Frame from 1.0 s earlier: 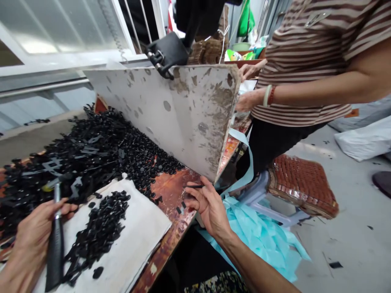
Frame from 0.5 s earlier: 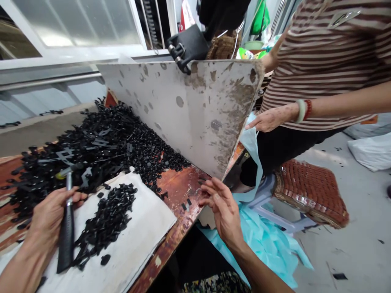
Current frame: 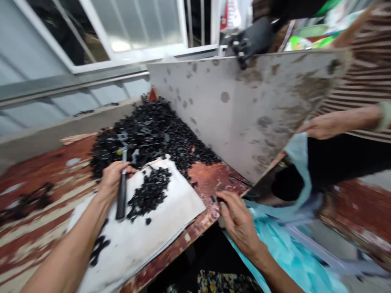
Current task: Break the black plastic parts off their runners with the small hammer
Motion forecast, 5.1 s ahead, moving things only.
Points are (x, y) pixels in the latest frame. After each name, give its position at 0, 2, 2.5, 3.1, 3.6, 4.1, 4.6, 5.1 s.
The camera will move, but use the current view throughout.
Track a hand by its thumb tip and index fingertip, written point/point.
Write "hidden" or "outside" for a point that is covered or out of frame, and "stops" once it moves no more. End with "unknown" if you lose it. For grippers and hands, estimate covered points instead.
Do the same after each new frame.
small hammer with yellow and black head: (123, 181) (197, 232) (191, 236) (182, 239) (166, 230) (176, 217) (175, 222) (176, 221)
black plastic runner piece: hidden (133, 193) (122, 195) hidden hidden hidden hidden hidden
bunch of small black plastic studs: (150, 192) (150, 192) (150, 192) (150, 192) (153, 185) (150, 194) (145, 200) (139, 205)
left hand: (130, 164)/(127, 167) (135, 199)/(133, 191) (114, 192)/(110, 185) (87, 192)/(80, 193) (151, 208)/(159, 200) (125, 220)/(132, 216) (115, 253)/(126, 234) (101, 271)/(111, 248)
right hand: (222, 204)/(212, 196) (195, 244)/(182, 240) (189, 243)/(182, 241) (178, 247)/(177, 245) (156, 197)/(163, 207) (166, 194)/(172, 199) (167, 193)/(172, 201) (168, 195)/(173, 202)

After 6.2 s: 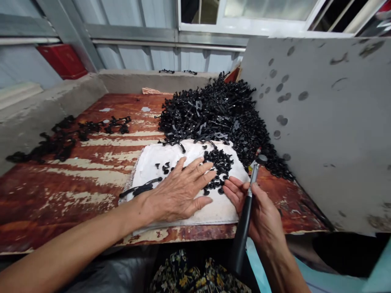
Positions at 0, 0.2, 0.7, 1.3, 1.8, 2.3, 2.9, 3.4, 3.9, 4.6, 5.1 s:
small hammer with yellow and black head: (247, 208) (249, 207) (249, 207) (247, 210) (248, 211) (246, 209) (246, 209) (245, 208) (254, 217) (230, 258) (224, 268)
black plastic cross-shaped linkage: (141, 189) (141, 189) (141, 189) (141, 189) (141, 189) (145, 188) (140, 183) (136, 192) (156, 218) (190, 264) (185, 275)
bunch of small black plastic studs: (215, 168) (219, 165) (208, 168) (207, 169) (199, 171) stops
left hand: (208, 197)/(214, 175) (227, 187)/(226, 165) (189, 180)/(188, 158) (191, 206)/(193, 175) (180, 227)/(191, 195) (149, 185)/(147, 187) (151, 180)/(144, 176) (153, 188)/(142, 186) (162, 209)/(164, 212) (185, 241)/(177, 232) (184, 246)/(177, 236)
right hand: (251, 180)/(244, 186) (252, 180)/(246, 186) (254, 179)/(246, 186) (252, 182)/(245, 187) (252, 183)/(246, 188) (249, 184)/(244, 189) (248, 184)/(244, 191) (246, 184)/(244, 190) (244, 208)/(241, 210) (211, 248)/(213, 249) (205, 255)/(209, 253)

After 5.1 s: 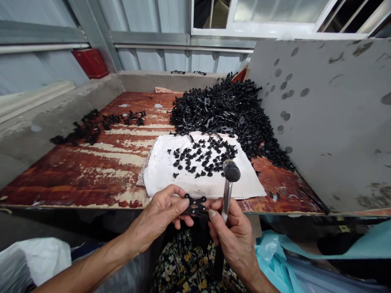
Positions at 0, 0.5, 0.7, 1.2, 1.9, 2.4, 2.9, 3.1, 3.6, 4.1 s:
small hammer with yellow and black head: (225, 216) (214, 218) (207, 219) (197, 210) (216, 206) stops
black plastic cross-shaped linkage: (196, 208) (186, 201) (184, 200) (171, 189) (159, 173) (160, 172) (161, 173) stops
left hand: (194, 197)/(187, 199) (183, 200)/(184, 211) (180, 199)/(180, 209) (183, 179)/(172, 189) (174, 165)/(167, 169) (175, 165)/(168, 169) (172, 165)/(168, 170) stops
right hand: (210, 206)/(213, 209) (201, 208)/(203, 211) (191, 208)/(193, 211) (184, 200)/(183, 204) (204, 199)/(205, 202) stops

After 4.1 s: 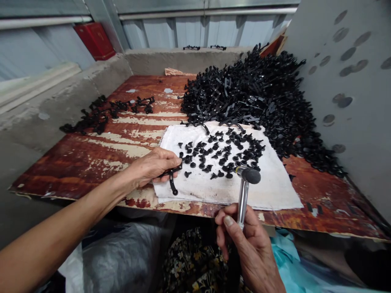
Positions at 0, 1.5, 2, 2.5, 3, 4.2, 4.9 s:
small hammer with yellow and black head: (240, 223) (239, 203) (212, 168) (221, 160) (221, 166) (219, 202) (240, 211)
black plastic cross-shaped linkage: (172, 175) (170, 174) (169, 172) (169, 172) (163, 170) (200, 222) (198, 194)
left hand: (180, 161)/(176, 170) (181, 164)/(174, 170) (179, 164)/(172, 169) (180, 164)/(173, 169) (180, 163)/(171, 168) (202, 229)/(199, 233) (195, 192)/(179, 168)
right hand: (224, 213)/(223, 214) (233, 202)/(222, 191) (229, 181)/(201, 156) (225, 182)/(203, 150) (225, 176)/(209, 151) (206, 207)/(209, 214) (224, 193)/(229, 192)

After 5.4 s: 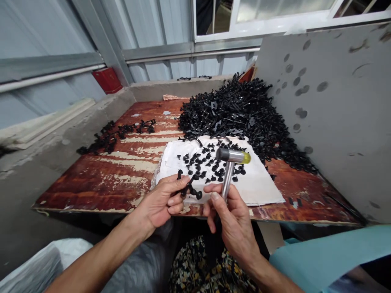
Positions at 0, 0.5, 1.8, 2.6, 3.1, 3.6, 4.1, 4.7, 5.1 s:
black plastic cross-shaped linkage: (186, 187) (154, 182) (146, 177) (160, 172) (170, 175) (180, 174) stops
left hand: (193, 177)/(186, 182) (156, 176)/(171, 171) (145, 169)/(154, 169) (160, 173)/(166, 167) (167, 172)/(171, 172) (184, 168)/(180, 171) (185, 168)/(179, 171) stops
right hand: (212, 189)/(209, 192) (215, 195)/(214, 198) stops

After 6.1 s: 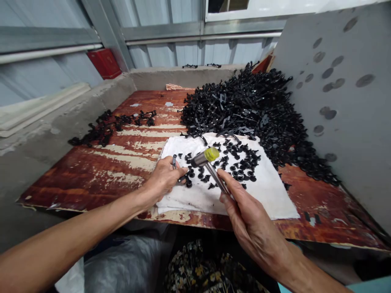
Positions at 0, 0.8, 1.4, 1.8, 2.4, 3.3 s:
small hammer with yellow and black head: (222, 187) (216, 179) (227, 183) (208, 192) (220, 197) (220, 204)
black plastic cross-shaped linkage: (180, 173) (181, 173) (173, 174) (161, 192) (167, 201) (171, 200)
left hand: (186, 168)/(179, 167) (188, 169)/(180, 168) (182, 166)/(174, 168) (173, 180)/(165, 183) (184, 187)/(173, 193) (183, 188)/(170, 194)
right hand: (226, 198)/(216, 170) (235, 199)/(209, 165) (235, 199)/(214, 171) (226, 209)/(198, 181) (220, 202)/(208, 178) (223, 209)/(208, 185)

